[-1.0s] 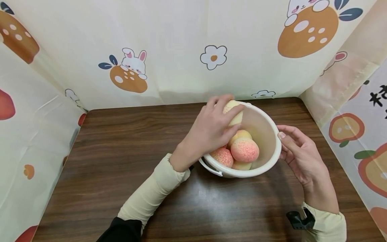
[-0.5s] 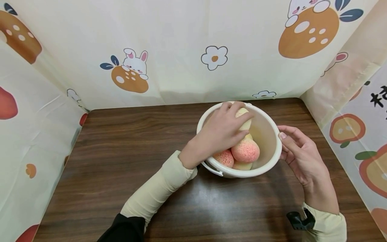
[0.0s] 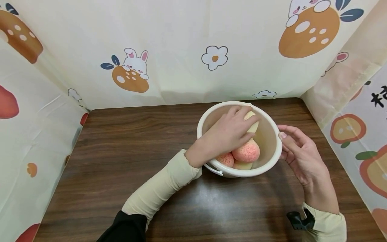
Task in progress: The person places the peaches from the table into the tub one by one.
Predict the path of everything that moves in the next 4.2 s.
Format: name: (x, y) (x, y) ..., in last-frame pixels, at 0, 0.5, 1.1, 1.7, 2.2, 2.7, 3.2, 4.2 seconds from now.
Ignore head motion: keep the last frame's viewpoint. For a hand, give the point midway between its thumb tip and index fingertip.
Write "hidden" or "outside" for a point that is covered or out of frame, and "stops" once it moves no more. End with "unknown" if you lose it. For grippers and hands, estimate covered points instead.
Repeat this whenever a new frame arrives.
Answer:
pink and yellow peach: (247, 123) (246, 123) (245, 123) (244, 123) (244, 123) (236, 122) (218, 115) (205, 104)
white plastic tub: (239, 141) (239, 141) (239, 141) (239, 141) (239, 140) (230, 139) (212, 132) (198, 120)
left hand: (257, 126) (253, 123) (245, 121) (205, 119) (201, 126) (193, 126) (176, 121) unknown
right hand: (281, 132) (281, 132) (281, 132) (281, 132) (280, 131) (270, 128) (249, 120) unknown

